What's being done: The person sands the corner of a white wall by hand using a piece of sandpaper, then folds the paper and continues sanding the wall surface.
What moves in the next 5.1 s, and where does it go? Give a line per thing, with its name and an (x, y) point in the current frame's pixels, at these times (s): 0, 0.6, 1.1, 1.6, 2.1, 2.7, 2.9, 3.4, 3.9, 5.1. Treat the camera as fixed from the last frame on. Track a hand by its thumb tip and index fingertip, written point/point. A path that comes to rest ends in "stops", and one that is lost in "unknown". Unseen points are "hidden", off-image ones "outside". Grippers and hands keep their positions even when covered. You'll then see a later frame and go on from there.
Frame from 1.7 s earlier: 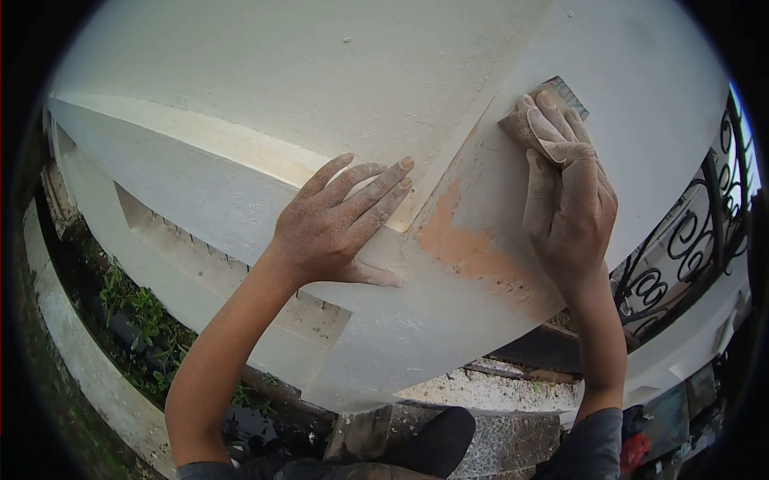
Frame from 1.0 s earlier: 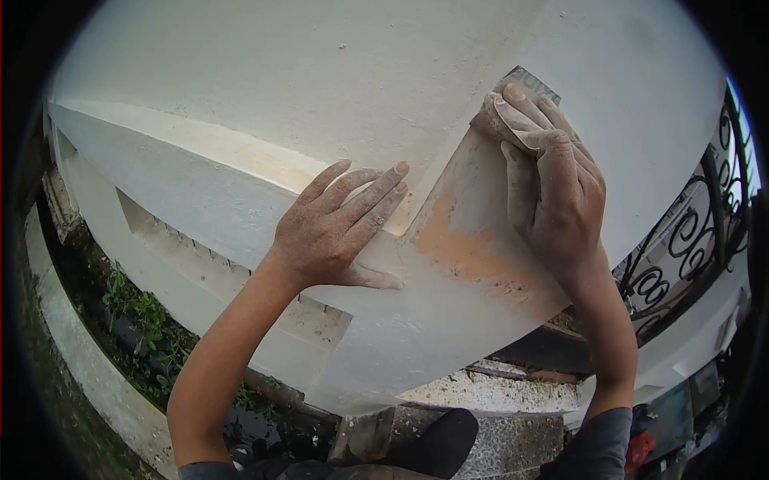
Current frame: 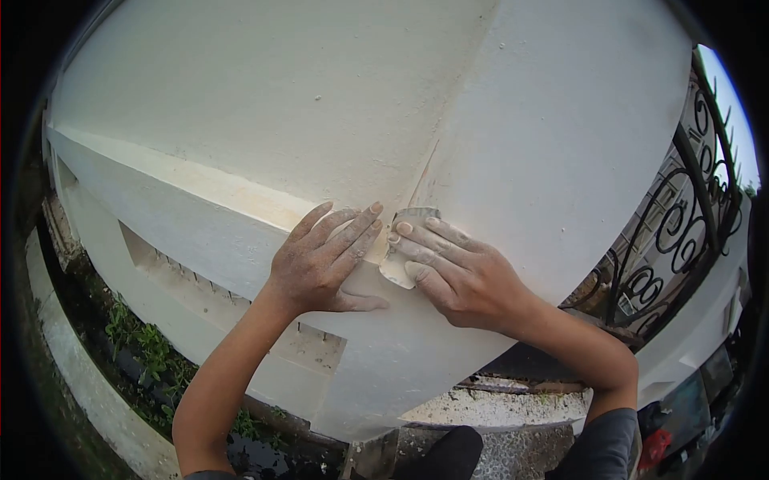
folded piece of sandpaper: (408, 244) (416, 222) (406, 276) (520, 97) (425, 230) (486, 127) (391, 276) (493, 106) (412, 231) (415, 274)
right hand: (418, 280)/(420, 273) (416, 263)/(425, 256) (417, 297)/(420, 289) (488, 166)/(494, 160) (433, 261)/(433, 264) (470, 174)/(471, 165) (402, 299)/(405, 295) (466, 171)/(471, 164) (411, 265)/(419, 262) (403, 285)/(408, 288)

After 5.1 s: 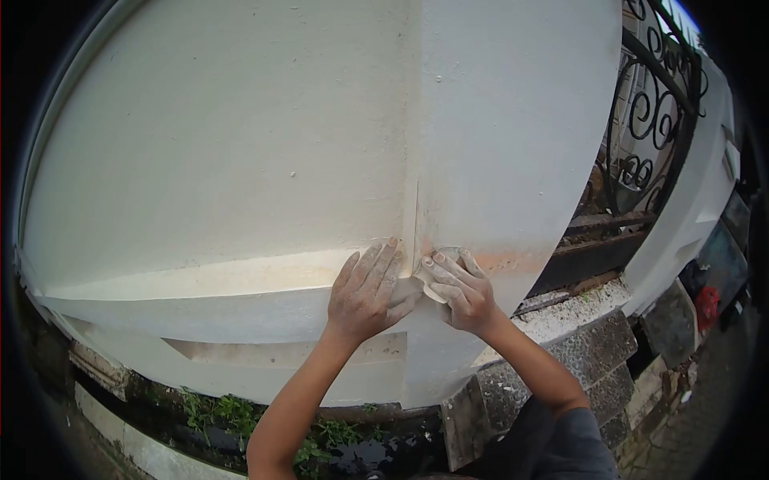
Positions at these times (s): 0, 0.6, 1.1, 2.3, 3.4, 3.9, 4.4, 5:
folded piece of sandpaper: (439, 271) (427, 230) (432, 259) (442, 199) (438, 196) (436, 247) (438, 229) (439, 250)
left hand: (413, 297)/(398, 255) (404, 298)/(393, 231) (395, 296)/(396, 232) (392, 294)/(397, 232) (400, 300)/(406, 236) (400, 297)/(404, 231) (400, 298)/(402, 234) (401, 297)/(392, 242)
right hand: (433, 283)/(438, 285) (421, 253)/(423, 253) (419, 274)/(417, 277) (422, 226)/(422, 229) (422, 225)/(423, 229) (425, 265)/(425, 269) (422, 250)/(423, 252) (424, 261)/(424, 264)

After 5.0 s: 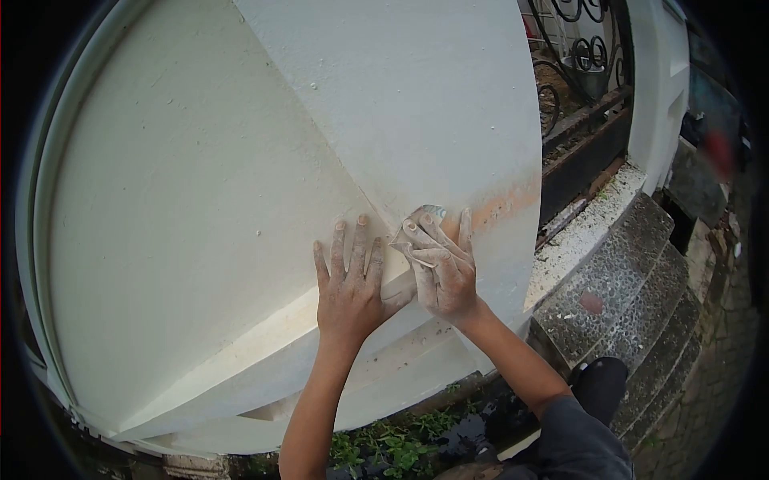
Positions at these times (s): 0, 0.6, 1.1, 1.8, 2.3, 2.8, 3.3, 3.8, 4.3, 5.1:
folded piece of sandpaper: (418, 234) (380, 182) (418, 245) (426, 253) (399, 191) (407, 203) (424, 240) (401, 175) (418, 239) (430, 255)
right hand: (408, 252)/(410, 255) (382, 220)/(382, 223) (411, 262)/(411, 264) (414, 265)/(413, 267) (386, 227)/(389, 225) (398, 237)/(396, 234) (415, 262)/(416, 260) (399, 218)/(396, 222) (418, 260)/(418, 265) (425, 270)/(423, 272)

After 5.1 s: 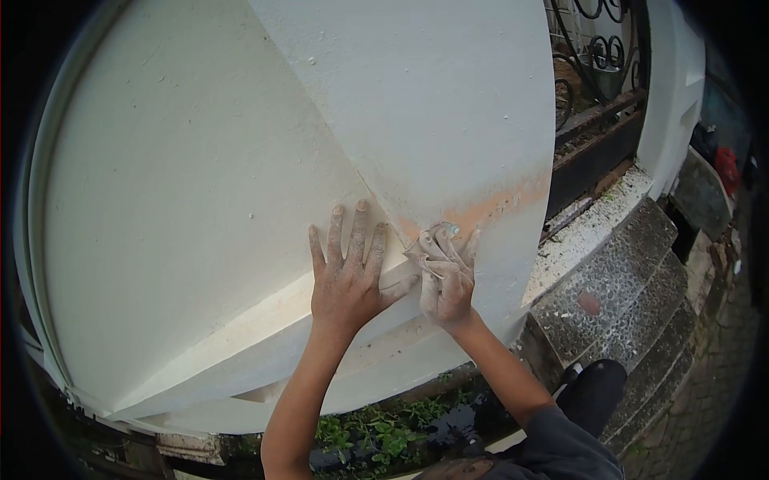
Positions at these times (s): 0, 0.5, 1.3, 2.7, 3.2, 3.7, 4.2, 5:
folded piece of sandpaper: (430, 246) (408, 182) (395, 190) (498, 323) (497, 332) (465, 367) (460, 379) (462, 385)
left hand: (409, 281)/(380, 229) (409, 279)/(380, 230) (406, 279)/(378, 227) (447, 258)/(444, 202) (469, 320)/(478, 284) (466, 382)/(469, 369) (459, 390)/(462, 388) (459, 388)/(458, 387)
right hand: (424, 262)/(422, 263) (403, 213)/(400, 215) (388, 224)/(388, 222) (512, 310)/(504, 305) (511, 319)/(506, 317) (480, 375)/(478, 369) (475, 381)/(477, 347) (478, 381)/(478, 354)

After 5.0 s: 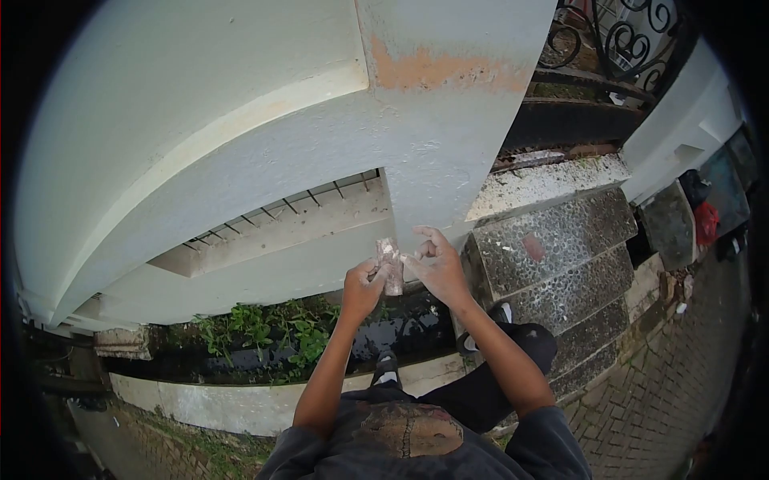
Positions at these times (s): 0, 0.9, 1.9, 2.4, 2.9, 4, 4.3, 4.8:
folded piece of sandpaper: (389, 266) (389, 270) (362, 251) (384, 253) (413, 249) (435, 223) (451, 183) (421, 39)
left hand: (386, 268)/(385, 269) (387, 274)/(387, 269) (364, 256)/(361, 250) (389, 265)/(386, 250) (403, 240)/(406, 230) outside outside (351, 13)/outside
right hand: (408, 260)/(414, 231) (398, 275)/(408, 223) (398, 272)/(412, 225) (399, 266)/(406, 229) (417, 252)/(411, 236) (439, 237)/(432, 221) (452, 199)/(449, 182) (419, 76)/(417, 43)

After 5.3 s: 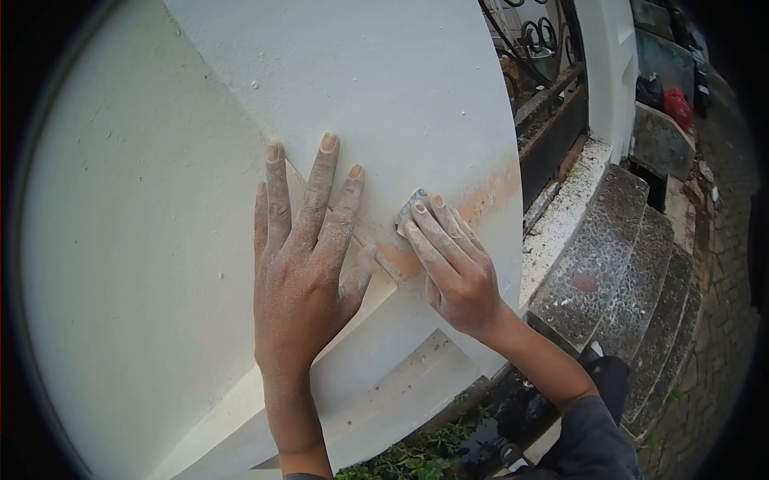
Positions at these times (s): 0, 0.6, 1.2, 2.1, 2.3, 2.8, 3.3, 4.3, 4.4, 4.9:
folded piece of sandpaper: (413, 212) (413, 220) (415, 217) (411, 246) (370, 163) (411, 246) (383, 186) (406, 249) (366, 186) (363, 175)
left hand: (353, 251)/(361, 179) (371, 259)/(365, 169) (367, 264)/(341, 160) (339, 266)/(314, 156) (316, 258)/(311, 154) (304, 256)/(309, 153) (302, 261)/(311, 157) (292, 258)/(300, 157) (294, 256)/(298, 154) (287, 253)/(300, 156)
right hand: (429, 257)/(409, 223) (439, 267)/(420, 232) (424, 259)/(410, 227) (405, 272)/(390, 245) (382, 221)/(360, 184) (399, 271)/(385, 242) (385, 231)/(369, 198) (408, 280)/(389, 256) (379, 232)/(350, 197) (379, 233)/(358, 197)

